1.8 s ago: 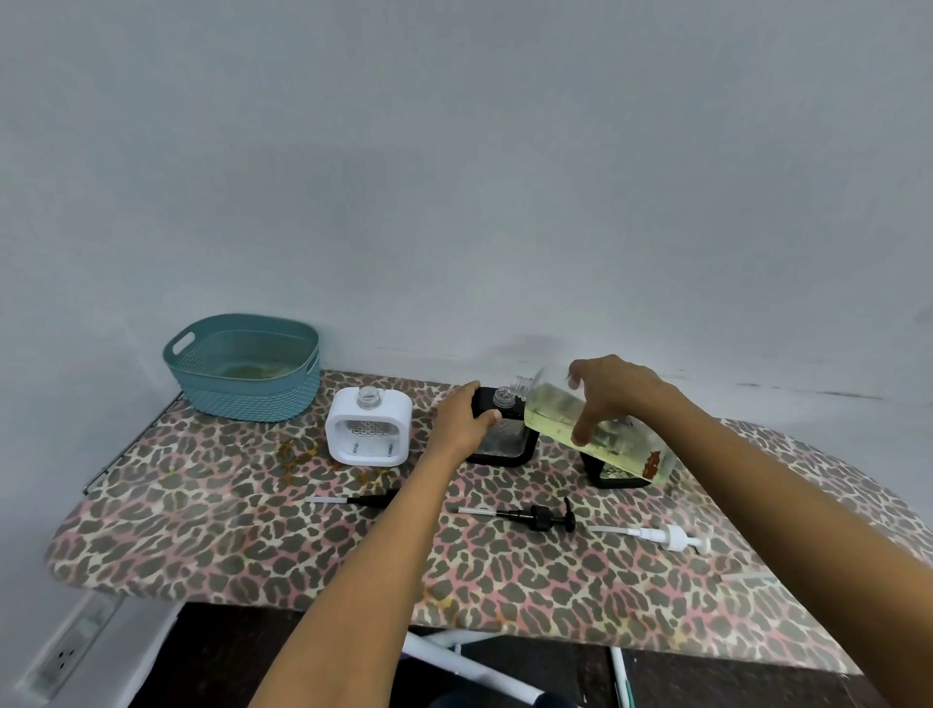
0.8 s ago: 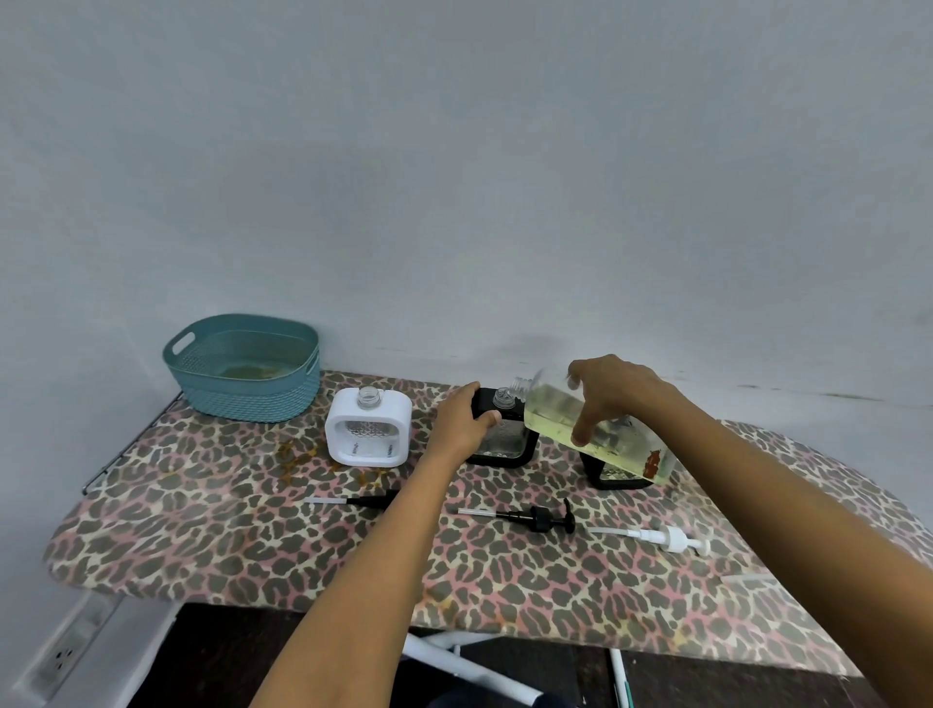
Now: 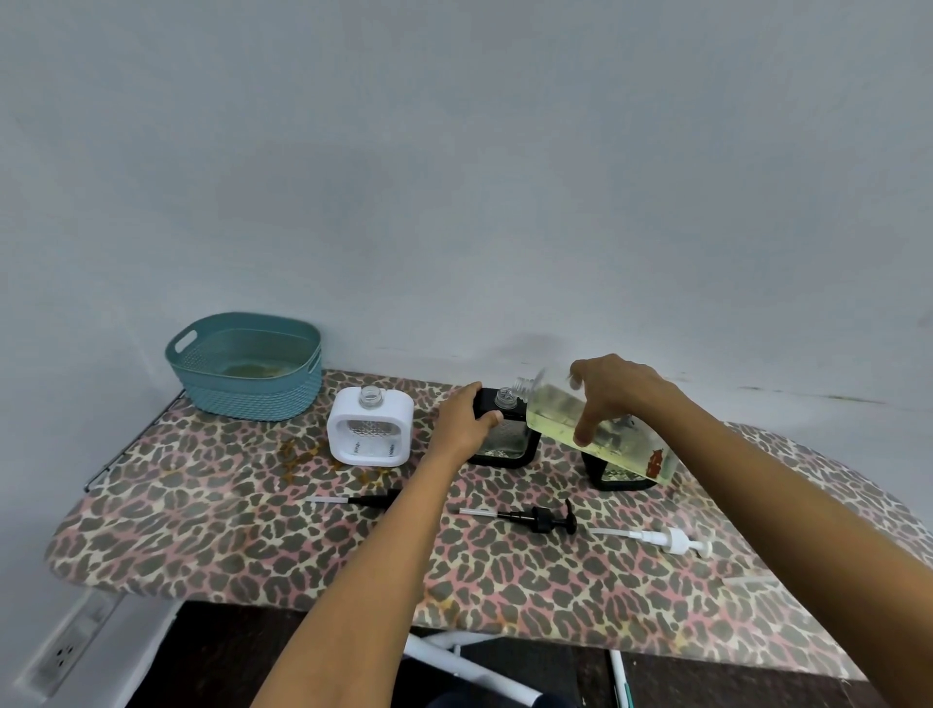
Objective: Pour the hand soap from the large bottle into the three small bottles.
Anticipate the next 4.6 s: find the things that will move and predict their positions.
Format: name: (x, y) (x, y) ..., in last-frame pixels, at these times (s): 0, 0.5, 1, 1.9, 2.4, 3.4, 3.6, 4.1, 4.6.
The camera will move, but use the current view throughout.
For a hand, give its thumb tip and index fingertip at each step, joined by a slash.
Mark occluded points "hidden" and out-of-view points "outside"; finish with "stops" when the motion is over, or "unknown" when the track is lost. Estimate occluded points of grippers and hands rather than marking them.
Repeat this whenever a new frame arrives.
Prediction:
large clear soap bottle: (599, 425) (599, 424) (599, 424) (600, 423) (598, 421) (599, 419) (599, 421) (583, 431) (524, 421)
left hand: (501, 410)/(478, 381) (500, 409)/(479, 380) (501, 410)/(478, 380) (499, 410)/(478, 381) (500, 410)/(479, 381) (501, 410)/(479, 382) (501, 410)/(480, 383) (497, 408)/(475, 378) (394, 383)/(381, 353)
right hand: (576, 444)/(574, 385) (577, 445)/(575, 385) (576, 446)/(574, 386) (574, 444)/(574, 385) (573, 444)/(573, 385) (571, 442)/(572, 384) (571, 442)/(571, 383) (556, 445)/(561, 392) (493, 431)/(512, 377)

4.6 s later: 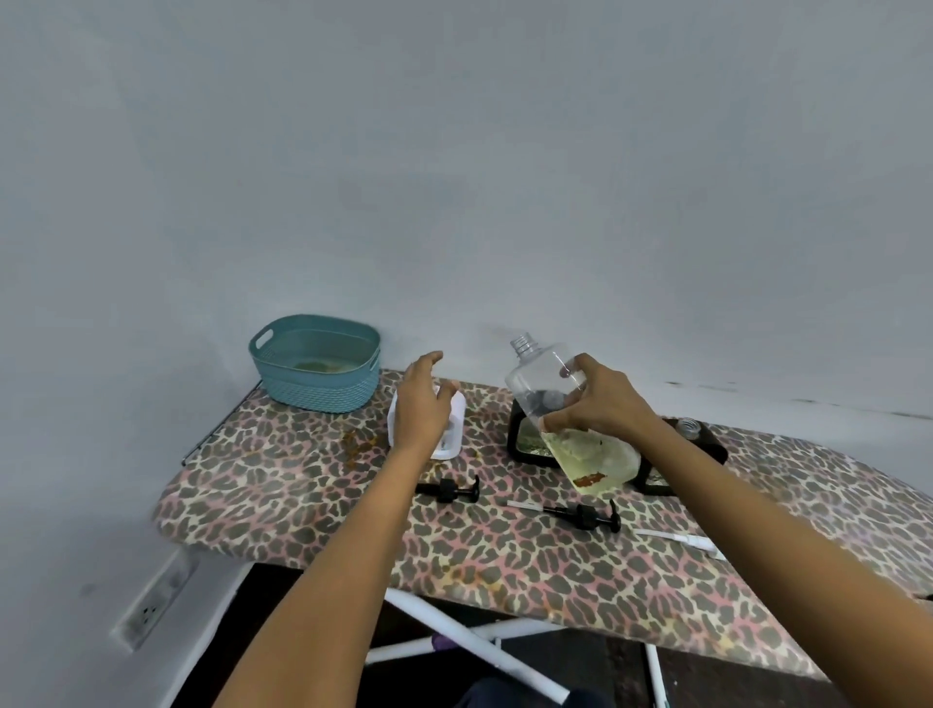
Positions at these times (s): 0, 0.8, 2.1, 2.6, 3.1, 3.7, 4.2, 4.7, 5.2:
large clear soap bottle: (573, 419) (515, 419) (506, 402) (505, 398) (508, 394) (512, 392) (511, 390) stops
left hand: (451, 379)/(440, 353) (423, 401)/(412, 376) (425, 404)/(419, 383) (423, 403)/(416, 379) stops
right hand: (543, 427)/(562, 377) (490, 436)/(493, 380) (485, 426)/(486, 374) (484, 421)/(484, 368) (486, 420)/(485, 365) (490, 420)/(491, 367) (492, 419)/(490, 366) stops

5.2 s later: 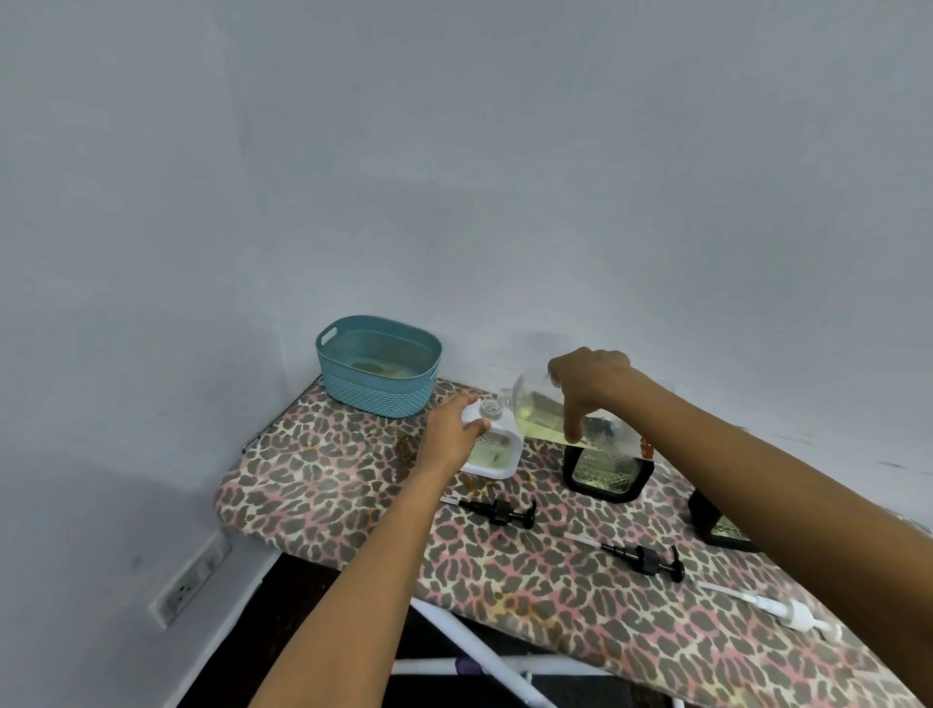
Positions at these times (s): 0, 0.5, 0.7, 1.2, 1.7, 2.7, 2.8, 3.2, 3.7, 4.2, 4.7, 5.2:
large clear soap bottle: (586, 413) (586, 410) (586, 409) (586, 406) (583, 402) (579, 393) (579, 391) (577, 385) (574, 379) (572, 372) (569, 367) (561, 357)
right hand: (567, 442)/(562, 385) (566, 440)/(559, 383) (566, 439)/(558, 382) (567, 437)/(559, 379) (564, 434)/(556, 377) (565, 426)/(555, 374) (566, 424)/(557, 373) (569, 419)/(552, 371) (569, 417)/(549, 369) (565, 373)/(544, 354) (548, 357)/(537, 354) (539, 355)/(529, 348)

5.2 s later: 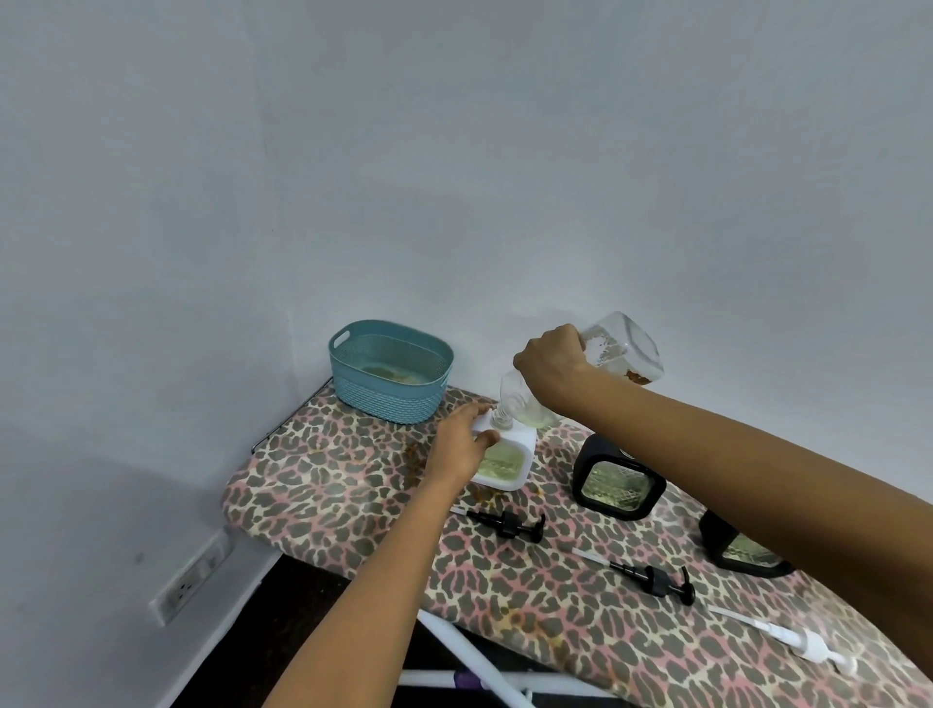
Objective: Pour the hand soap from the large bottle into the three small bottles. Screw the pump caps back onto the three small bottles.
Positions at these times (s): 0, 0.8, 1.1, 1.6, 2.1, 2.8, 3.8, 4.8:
large clear soap bottle: (576, 371) (561, 354) (555, 352) (554, 349) (571, 358) (589, 447) (736, 551) outside
left hand: (495, 432)/(487, 406) (496, 433)/(487, 406) (495, 432)/(486, 405) (496, 431)/(487, 405) (497, 432)/(488, 406) (496, 425)/(490, 401) (747, 535)/(705, 499) (805, 609)/(764, 559)
right hand: (555, 367)/(544, 360) (533, 353)/(521, 354) (526, 356)/(514, 353) (525, 352)/(509, 352) (543, 352)/(524, 354) (560, 459)/(569, 402) (692, 553)/(711, 494) (932, 584)/outside

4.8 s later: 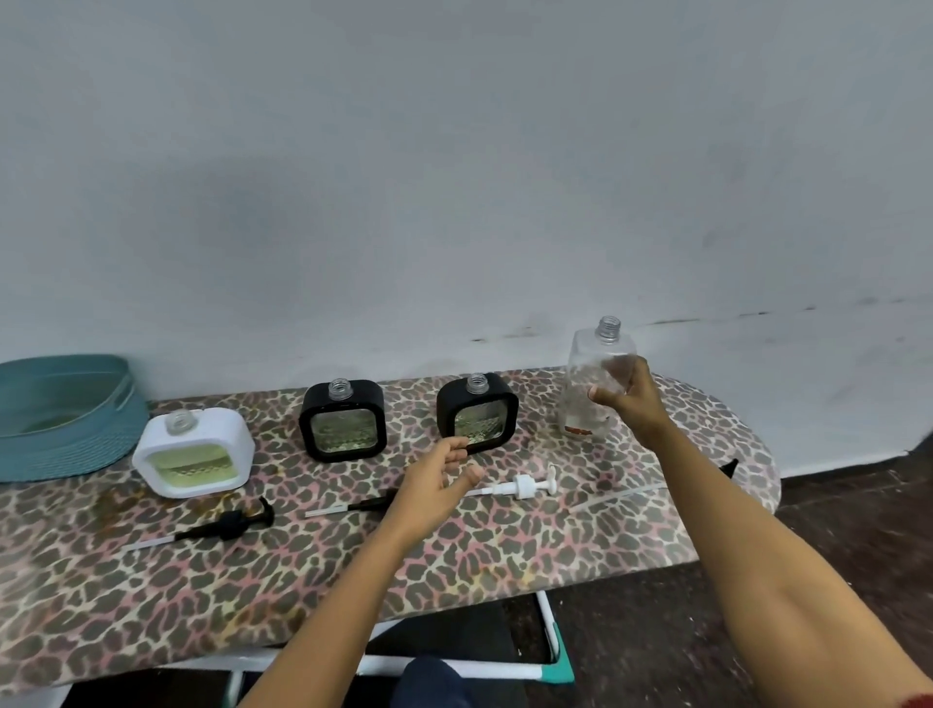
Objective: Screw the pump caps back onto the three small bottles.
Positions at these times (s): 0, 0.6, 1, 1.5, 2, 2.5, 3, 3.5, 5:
white pump cap: (519, 486) (519, 486) (517, 489) (563, 365) (513, 332) (475, 373) stops
left hand: (486, 465)/(468, 436) (482, 467)/(465, 437) (463, 444)/(443, 419) (423, 423)/(407, 401) (465, 408)/(442, 378) (453, 410)/(453, 380) stops
right hand: (590, 394)/(611, 365) (608, 397)/(642, 382) (515, 506)/(504, 470) (551, 391)/(557, 360) (525, 344)/(499, 328) (487, 368)/(452, 364) (475, 388)/(481, 380) (470, 387)/(479, 377) (463, 382)/(473, 372)

